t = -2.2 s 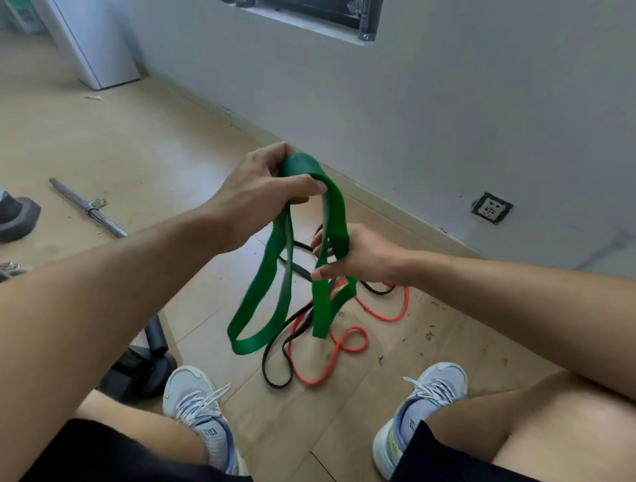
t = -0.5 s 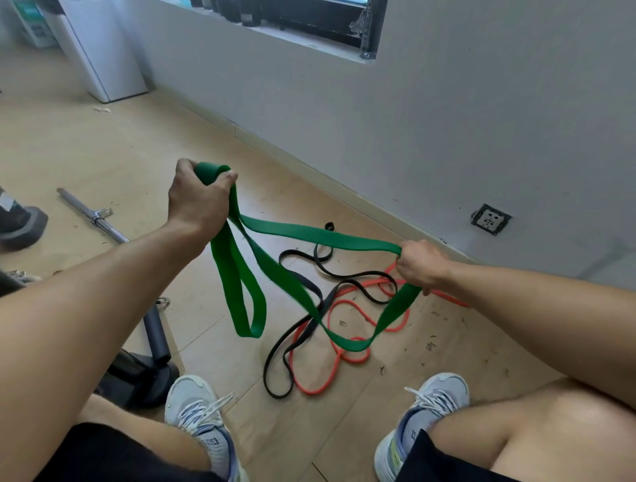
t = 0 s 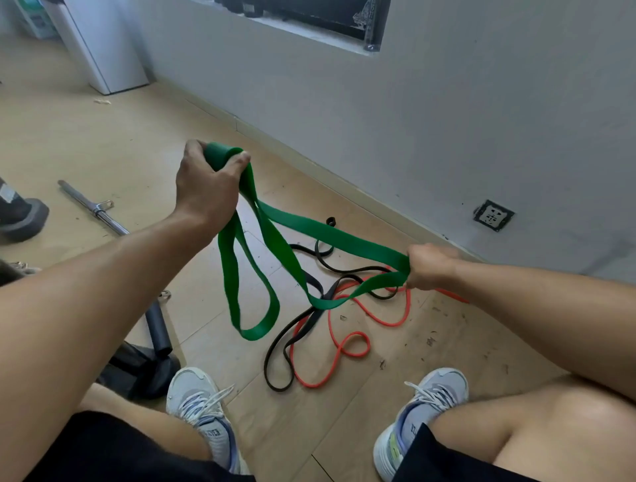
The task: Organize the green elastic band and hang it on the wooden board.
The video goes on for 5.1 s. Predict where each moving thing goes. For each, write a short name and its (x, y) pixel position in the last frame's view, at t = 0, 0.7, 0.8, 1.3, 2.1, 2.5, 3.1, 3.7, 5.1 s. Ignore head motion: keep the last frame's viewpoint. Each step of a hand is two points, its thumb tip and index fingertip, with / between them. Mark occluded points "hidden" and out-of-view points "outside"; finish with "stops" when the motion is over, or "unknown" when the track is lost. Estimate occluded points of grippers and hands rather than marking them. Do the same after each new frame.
green elastic band: (260, 214) (281, 204) (298, 203) (303, 205) (308, 215) (303, 217) (306, 242) (310, 241) (301, 271)
left hand: (245, 146)/(222, 153) (296, 188)/(278, 180) (312, 205)/(300, 195) (308, 199)/(293, 192) (337, 215)/(324, 198) (335, 208)/(304, 211) (328, 144)/(306, 152) (220, 187)/(210, 190) (298, 277)/(288, 269)
right hand: (403, 282)/(410, 271) (377, 301)/(376, 281) (339, 284)/(335, 243) (325, 245)/(331, 225) (311, 260)/(307, 237) (302, 272)/(299, 250) (284, 292)/(294, 267) (329, 275)/(332, 257) (316, 298)/(327, 280)

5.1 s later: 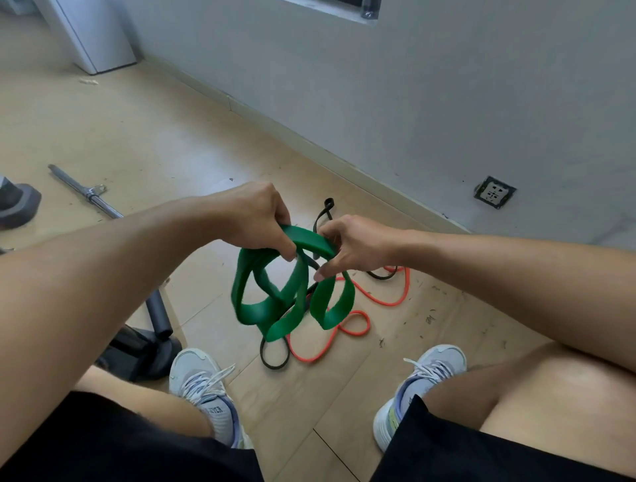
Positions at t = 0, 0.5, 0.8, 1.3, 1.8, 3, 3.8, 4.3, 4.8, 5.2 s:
green elastic band: (298, 248) (300, 225) (299, 200) (309, 193) (313, 209) (309, 202) (294, 201) (335, 206) (350, 218) (463, 1)
left hand: (295, 255)/(284, 247) (303, 234)/(302, 220) (296, 206)/(296, 196) (286, 225)/(289, 206) (315, 231)/(296, 215) (296, 231)/(281, 218) (301, 218)/(287, 201) (333, 219)/(327, 201) (348, 217)/(347, 212) outside
right hand: (314, 276)/(325, 258) (307, 271)/(306, 250) (298, 251)/(308, 235) (315, 216)/(319, 194) (328, 244)/(323, 215) (338, 210)/(333, 199) (303, 239)/(298, 210) (346, 226)/(348, 205) (361, 216)/(359, 210) outside

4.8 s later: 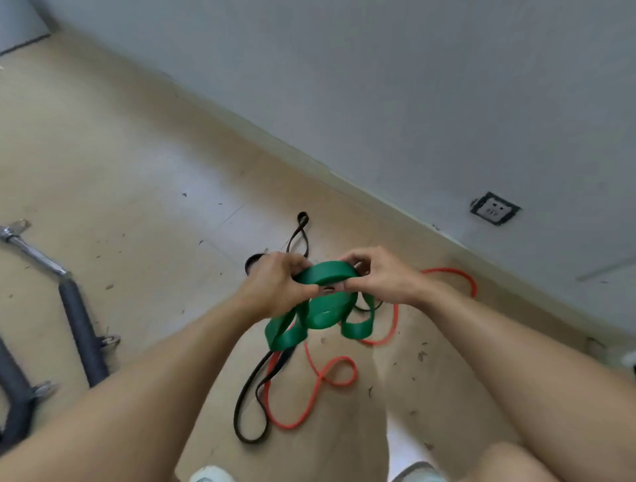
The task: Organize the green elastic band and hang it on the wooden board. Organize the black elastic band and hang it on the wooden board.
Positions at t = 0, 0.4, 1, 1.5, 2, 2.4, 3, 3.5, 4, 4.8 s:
green elastic band: (324, 276) (427, 151) hidden outside outside outside outside outside stops
black elastic band: (282, 353) (282, 353) (282, 353) (282, 353) (282, 353) (282, 353) (282, 353) (282, 353) (282, 353) (291, 324)
left hand: (319, 293)/(317, 282) outside unknown
right hand: (336, 289)/(333, 275) outside unknown

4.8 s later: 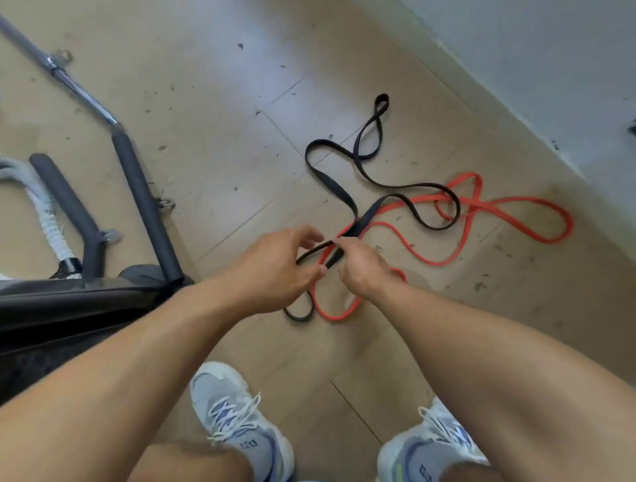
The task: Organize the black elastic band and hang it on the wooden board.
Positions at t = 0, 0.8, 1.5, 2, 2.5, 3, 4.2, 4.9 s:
black elastic band: (353, 227) (341, 207) (369, 245) (348, 256) (363, 175) (359, 186) (374, 220) (369, 199)
left hand: (328, 267)/(328, 239) (299, 276)/(311, 217) (370, 393)/(365, 364) (351, 370)/(331, 352) (297, 302)/(280, 270) (217, 244)/(219, 249) (382, 381)/(383, 380) (314, 347)/(269, 322)
right hand: (350, 267)/(334, 236) (337, 235)/(332, 226) (371, 317)/(392, 324) (346, 361)/(360, 332) (390, 300)/(404, 283) (450, 250)/(450, 244) (361, 328)/(376, 320) (463, 246)/(485, 238)

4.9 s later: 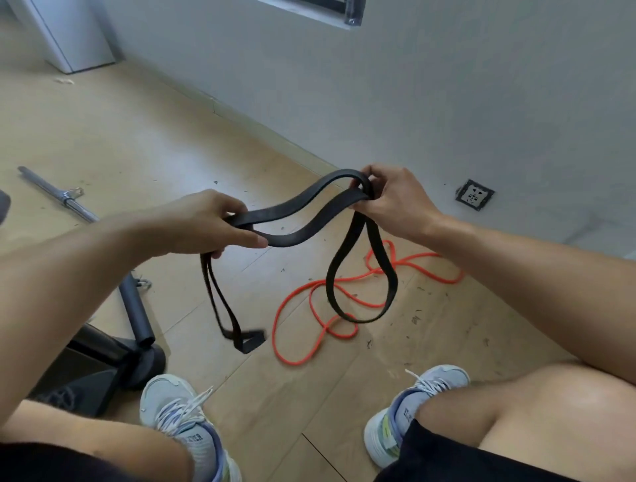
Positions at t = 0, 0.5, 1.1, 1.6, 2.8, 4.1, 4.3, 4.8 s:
black elastic band: (303, 211) (294, 214) (291, 220) (291, 200) (306, 226) (285, 250) (301, 254) (307, 241)
left hand: (274, 242)/(247, 242) (267, 233)/(246, 222) (266, 238)/(251, 222) (279, 198)/(260, 201) (313, 186)/(297, 177) (318, 162)/(289, 164) (262, 152)/(250, 165) (201, 160)/(207, 182)
right hand: (346, 202)/(353, 194) (335, 253)/(346, 233) (323, 269)/(344, 241) (320, 239)/(326, 228) (276, 271)/(280, 242) (248, 274)/(268, 267) (269, 274)/(290, 265) (306, 273)/(314, 268)

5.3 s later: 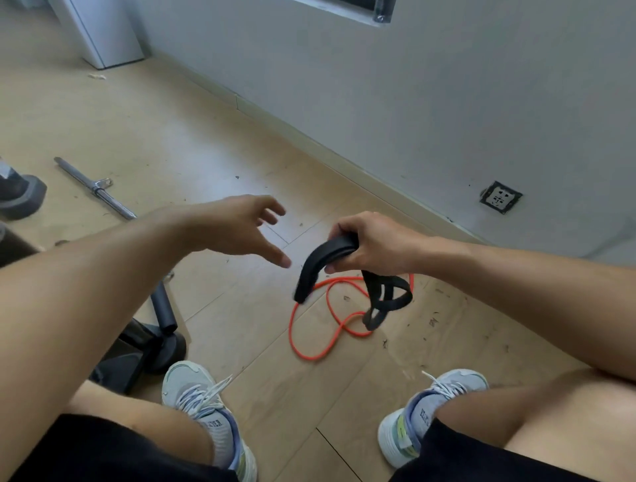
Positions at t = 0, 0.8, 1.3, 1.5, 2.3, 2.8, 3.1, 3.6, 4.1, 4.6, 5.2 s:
black elastic band: (343, 246) (322, 250) (321, 251) (323, 252) (314, 223) (322, 236) (327, 254) (324, 247) (305, 212) (310, 216) (271, 228)
left hand: (292, 265)/(286, 216) (321, 264)/(305, 261) (316, 269)/(290, 262) (330, 267)/(289, 259) (324, 228)/(295, 238) (325, 267)/(313, 236) (329, 268)/(321, 245) (323, 253)/(321, 246) (305, 214)/(300, 212) (309, 224)/(309, 217) (255, 234)/(247, 230)
right hand: (325, 268)/(334, 253) (325, 283)/(330, 249) (332, 273)/(337, 252) (334, 280)/(339, 270) (322, 265)/(321, 251) (320, 251)/(323, 247) (328, 276)/(328, 266) (359, 298)/(354, 289) (346, 286)/(349, 251) (353, 278)/(341, 244) (359, 237)/(344, 242)

